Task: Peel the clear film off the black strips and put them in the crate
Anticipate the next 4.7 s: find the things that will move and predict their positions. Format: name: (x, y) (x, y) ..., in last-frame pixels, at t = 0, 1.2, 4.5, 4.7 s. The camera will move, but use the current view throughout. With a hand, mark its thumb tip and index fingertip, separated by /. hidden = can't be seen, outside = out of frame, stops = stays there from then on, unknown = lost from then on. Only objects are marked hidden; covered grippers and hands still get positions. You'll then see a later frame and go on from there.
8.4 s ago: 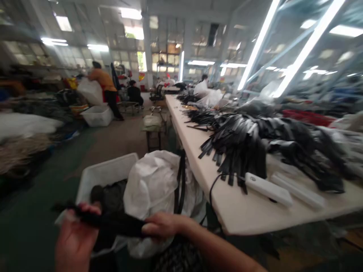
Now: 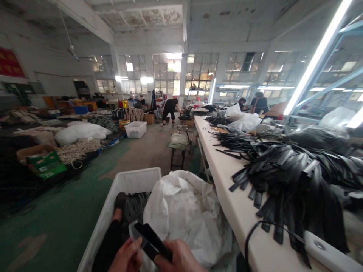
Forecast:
bunch of black strips: (158, 244) (155, 235) outside outside
clear plastic film: (136, 233) (99, 208) (107, 248) (99, 249)
left hand: (143, 240)/(138, 241) (119, 221)/(120, 219) (106, 258)/(107, 253) (102, 256)/(103, 251)
right hand: (156, 256)/(158, 264) (147, 249)/(155, 263) outside outside

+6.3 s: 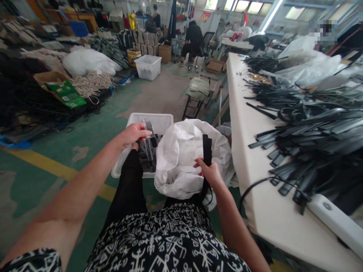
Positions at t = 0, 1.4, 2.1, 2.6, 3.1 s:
bunch of black strips: (207, 157) (201, 160) (181, 159) (172, 159) (170, 173)
clear plastic film: (147, 132) (182, 170) (167, 179) (164, 184) (133, 157)
left hand: (152, 135)/(150, 134) (177, 170)/(178, 170) (168, 186)/(168, 182) (169, 192)/(168, 196) (136, 156)/(135, 161)
right hand: (196, 160)/(193, 161) (192, 167)/(189, 169) (171, 168)/(171, 174) (165, 169)/(168, 172) (172, 178)/(168, 191)

